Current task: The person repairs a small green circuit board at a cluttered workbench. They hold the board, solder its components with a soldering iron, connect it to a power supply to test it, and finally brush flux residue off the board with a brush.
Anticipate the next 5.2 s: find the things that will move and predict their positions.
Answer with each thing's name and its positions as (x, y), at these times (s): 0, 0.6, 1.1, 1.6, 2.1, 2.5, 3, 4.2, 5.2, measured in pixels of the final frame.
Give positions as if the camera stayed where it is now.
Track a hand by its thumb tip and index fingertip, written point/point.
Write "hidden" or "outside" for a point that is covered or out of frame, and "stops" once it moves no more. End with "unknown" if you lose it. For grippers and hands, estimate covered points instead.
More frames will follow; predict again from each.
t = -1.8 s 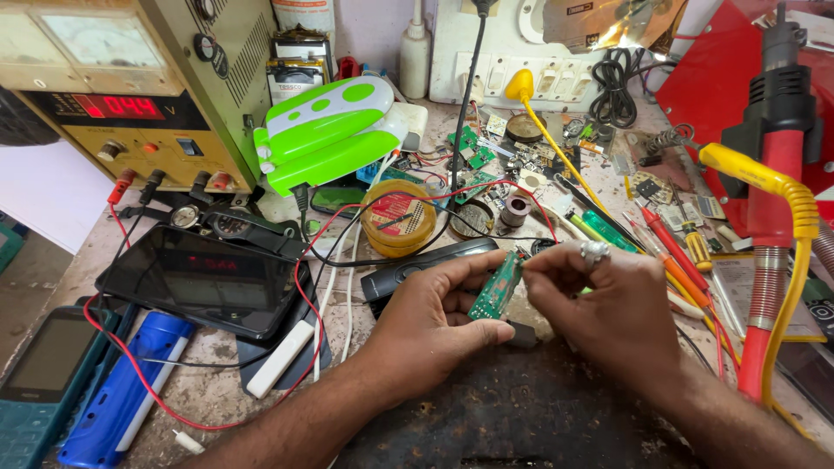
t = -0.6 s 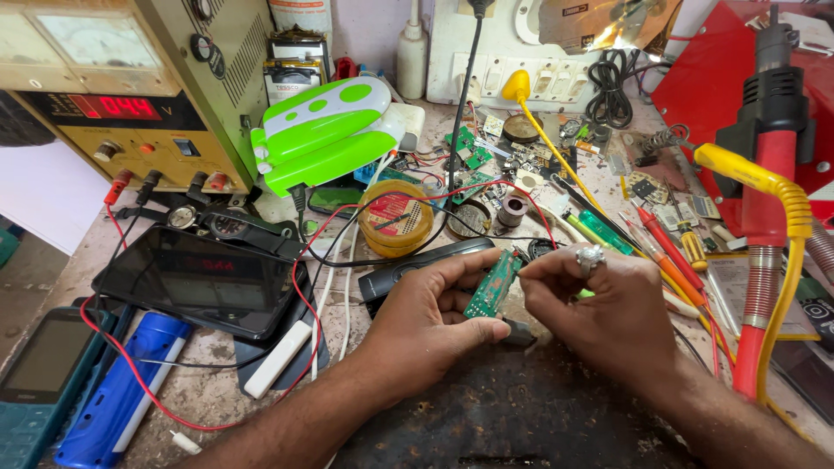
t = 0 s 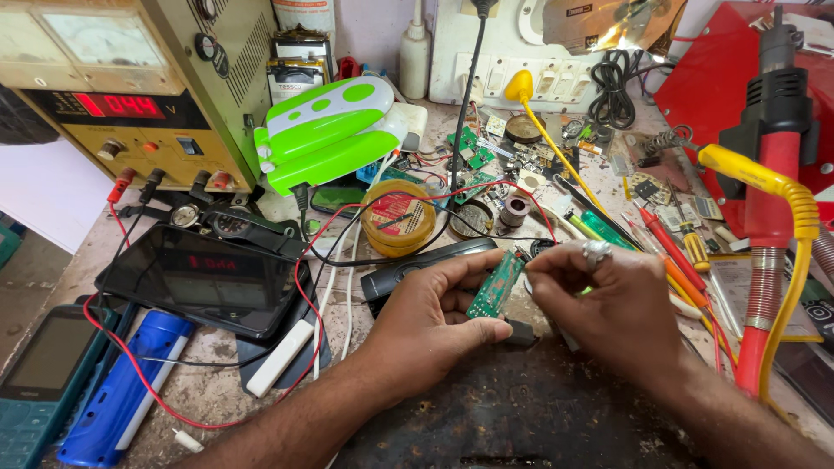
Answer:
right hand: (538, 280)/(536, 267) (535, 280)/(535, 267) (538, 280)/(538, 267) (540, 281)/(538, 267) (538, 283)/(535, 272) (539, 284)/(536, 272) (532, 285)/(531, 275) (556, 265)/(554, 252) (535, 277)/(534, 266)

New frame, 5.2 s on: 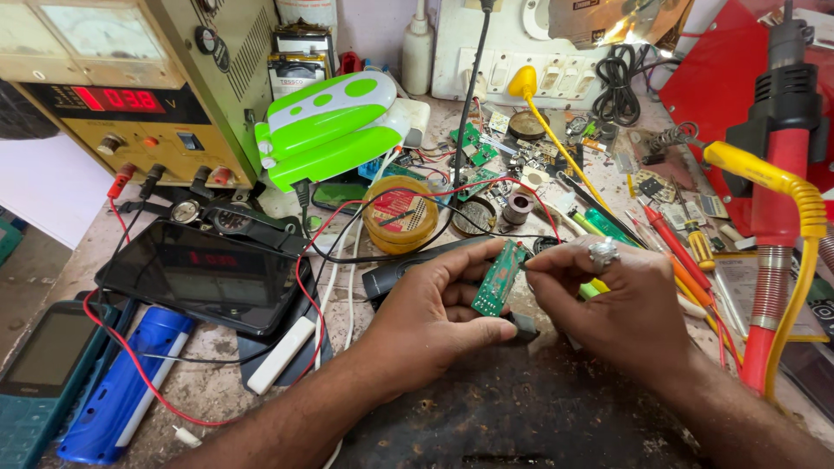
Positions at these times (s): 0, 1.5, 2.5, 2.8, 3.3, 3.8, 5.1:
small green circuit board: (499, 279) (497, 275) (499, 273) (498, 273) (497, 273) (501, 274) (487, 246)
white and orange toothbrush: hidden (620, 260) (620, 260) (620, 260) (620, 260) hidden (614, 229)
left hand: (509, 333)/(506, 247) (499, 327)/(506, 244) (499, 325)/(509, 242) (498, 324)/(506, 241) (498, 324)/(507, 241) (503, 322)/(509, 242) (491, 300)/(485, 213)
right hand: (538, 275)/(537, 263) (513, 302)/(515, 288) (526, 294)/(526, 284) (522, 304)/(520, 294) (519, 308)/(518, 297) (524, 289)/(524, 278) (608, 240)/(630, 248)

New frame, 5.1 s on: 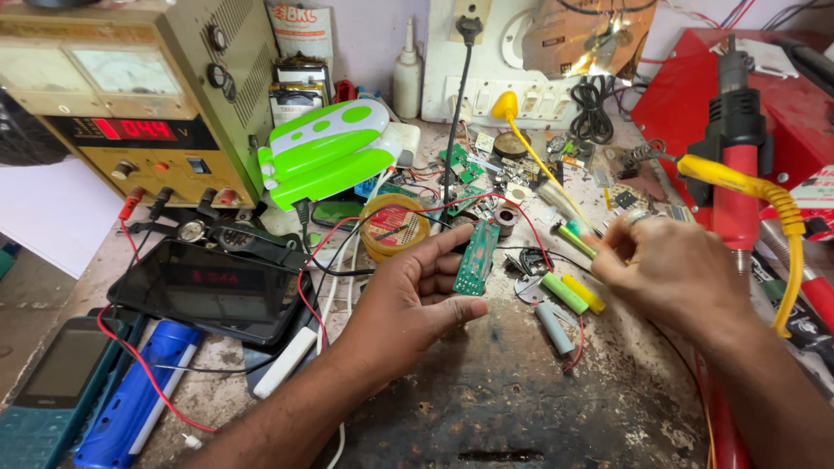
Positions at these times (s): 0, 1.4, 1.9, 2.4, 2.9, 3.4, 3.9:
small green circuit board: (477, 258) (467, 235) (461, 250) (479, 264) (476, 269) (464, 239) (464, 241)
white and orange toothbrush: (597, 240) (527, 271) (554, 244) (555, 237) (554, 245) (535, 265) (529, 281)
black plastic device casing: hidden hidden (451, 286) (448, 275) (444, 264) (441, 253) (444, 261)
left hand: (482, 309)/(475, 227) (467, 292)/(463, 220) (466, 299)/(467, 226) (479, 323)/(487, 235) (485, 324)/(495, 244) (467, 294)/(469, 208) (460, 301)/(473, 218)
right hand: (592, 250)/(613, 258) (534, 289)/(540, 272) (556, 263)/(567, 258) (556, 255)/(573, 248) (557, 261)/(575, 256) (541, 285)/(546, 271) (532, 303)/(546, 293)

